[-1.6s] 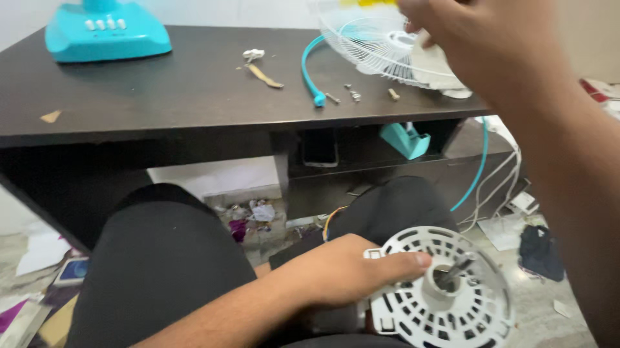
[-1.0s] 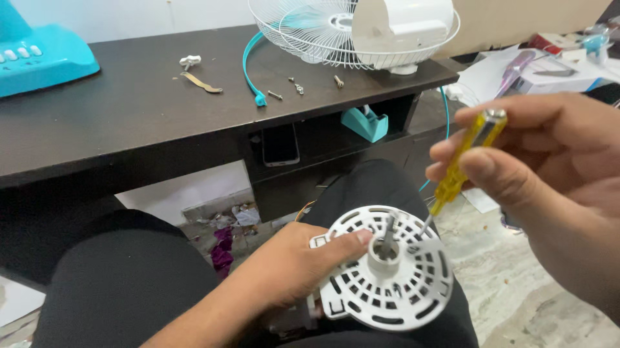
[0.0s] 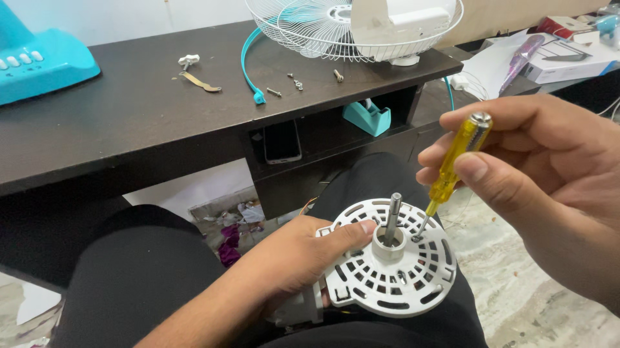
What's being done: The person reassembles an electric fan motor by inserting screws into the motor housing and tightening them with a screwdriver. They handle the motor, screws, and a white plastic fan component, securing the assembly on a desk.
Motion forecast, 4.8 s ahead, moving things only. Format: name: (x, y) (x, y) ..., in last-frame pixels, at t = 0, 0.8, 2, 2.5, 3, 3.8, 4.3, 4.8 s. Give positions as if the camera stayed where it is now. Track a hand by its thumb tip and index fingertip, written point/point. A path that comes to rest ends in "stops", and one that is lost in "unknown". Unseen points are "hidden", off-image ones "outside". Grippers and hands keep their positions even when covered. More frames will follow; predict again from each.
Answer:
yellow screwdriver: (452, 170) (453, 172) (469, 177) (457, 182) (447, 185) (448, 186) (467, 194) (456, 177)
right hand: (473, 162)/(454, 131) (478, 164)/(452, 134) (488, 138)/(478, 124) (471, 154)/(460, 117) (451, 154)/(449, 124) (449, 163)/(460, 122) (444, 176)/(442, 131) (460, 164)/(441, 119)

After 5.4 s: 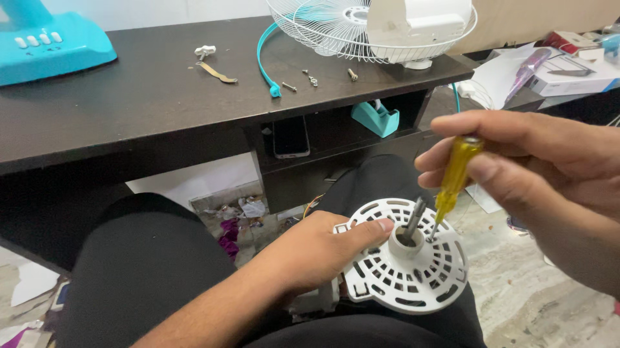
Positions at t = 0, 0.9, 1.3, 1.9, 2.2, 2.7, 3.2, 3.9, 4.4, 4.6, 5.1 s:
fan motor with round white slotted cover: (403, 256) (409, 262) (406, 259) (407, 260) (407, 263) (420, 270) (427, 277) stops
yellow screwdriver: (451, 186) (465, 180) (467, 184) (474, 182) (488, 185) (517, 245) (519, 270) (516, 281) (529, 268) (528, 273) (532, 269)
left hand: (387, 225)/(380, 262) (393, 229)/(385, 261) (390, 226)/(393, 258) (389, 227)/(391, 261) (391, 229)/(390, 264) (411, 242)/(397, 271) (418, 253)/(408, 278) (431, 257)/(422, 271) (423, 256)/(419, 273) (418, 254)/(410, 274) (418, 253)/(409, 274)
right hand: (483, 162)/(444, 126) (477, 169)/(450, 114) (473, 189)/(451, 130) (464, 189)/(471, 126) (464, 181)/(496, 135) (537, 257)/(513, 236) (546, 287)/(529, 257) (520, 272)/(531, 294) (537, 291)/(501, 248) (542, 293)/(497, 249) (541, 290)/(496, 245)

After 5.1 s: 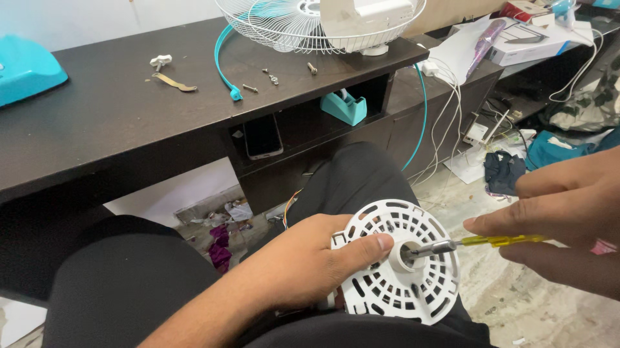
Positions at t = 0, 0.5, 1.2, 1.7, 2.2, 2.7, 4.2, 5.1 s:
fan motor with round white slotted cover: (397, 263) (397, 263) (401, 266) (399, 267) (402, 265) (399, 266) (361, 246) (362, 246)
yellow screwdriver: (498, 241) (497, 239) (488, 255) (477, 256) (502, 234) (471, 253) (298, 72) (270, 74)
left hand: (386, 242)/(382, 262) (387, 240)/(381, 262) (394, 249)/(386, 259) (394, 252)/(379, 256) (394, 249)/(388, 255) (392, 250)/(385, 254) (338, 222)/(352, 241) (337, 224)/(338, 248)
right hand: (508, 259)/(464, 223) (510, 254)/(464, 224) (505, 265)/(471, 234) (490, 271)/(484, 257) (492, 254)/(473, 229) (493, 270)/(481, 244) (309, 75)/(320, 66) (284, 72)/(299, 66)

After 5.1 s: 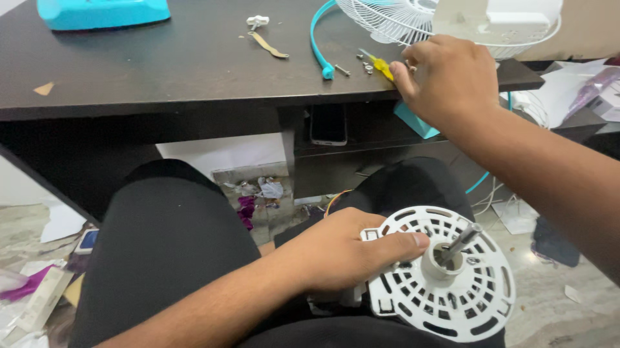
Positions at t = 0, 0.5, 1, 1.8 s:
fan motor with round white slotted cover: (439, 274) (443, 278) (442, 293) (440, 296)
yellow screwdriver: (382, 67) (399, 76) stops
left hand: (421, 243)/(404, 265) (427, 249)/(417, 267) (436, 262)/(450, 265) (438, 281)/(451, 249)
right hand: (392, 68)/(408, 67) (479, 197)/(451, 216) (464, 249)/(455, 256) (461, 252)/(447, 247)

